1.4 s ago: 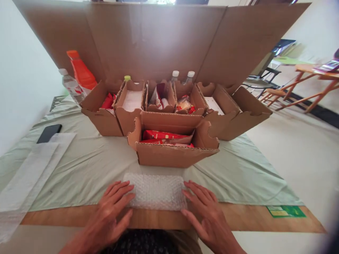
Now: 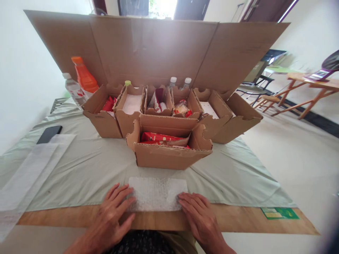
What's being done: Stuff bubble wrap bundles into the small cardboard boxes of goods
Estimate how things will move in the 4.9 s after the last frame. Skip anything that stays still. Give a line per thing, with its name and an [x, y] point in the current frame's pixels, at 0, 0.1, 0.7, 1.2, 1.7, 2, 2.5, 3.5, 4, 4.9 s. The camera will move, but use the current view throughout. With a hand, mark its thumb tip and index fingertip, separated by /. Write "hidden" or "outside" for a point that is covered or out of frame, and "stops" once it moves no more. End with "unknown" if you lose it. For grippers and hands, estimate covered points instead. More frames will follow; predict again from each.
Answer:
clear bubble wrap sheet: [157, 194] [157, 195] [148, 202] [134, 194] [134, 197] [134, 197] [131, 200] [168, 195] [160, 173] [149, 142]
left hand: [130, 210]/[137, 202] [136, 211]/[145, 198] [126, 188]/[140, 189] [120, 218]/[125, 202] [123, 221]/[128, 208] [123, 204]/[125, 193] [121, 203]/[123, 192] [144, 180]/[149, 165] [135, 165]/[144, 162] [133, 150]/[117, 129]
right hand: [189, 207]/[177, 202] [188, 211]/[177, 208] [166, 222]/[157, 225] [140, 208]/[135, 201] [144, 211]/[137, 212] [147, 207]/[140, 201] [140, 205]/[136, 193] [172, 193]/[169, 192] unknown

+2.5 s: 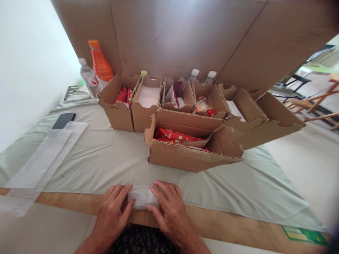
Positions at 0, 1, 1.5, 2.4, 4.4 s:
clear bubble wrap sheet: [142, 198] [189, 203] [180, 177] [169, 140] hidden
small cardboard box with red snack packets: [190, 145] [190, 145] [193, 150] [190, 141] [69, 140]
left hand: [131, 198]/[134, 187] [161, 182]/[169, 167] [150, 164]/[161, 161] [150, 147]/[135, 123] [96, 172]/[59, 164]
right hand: [151, 203]/[147, 190] [193, 201]/[190, 199] unknown

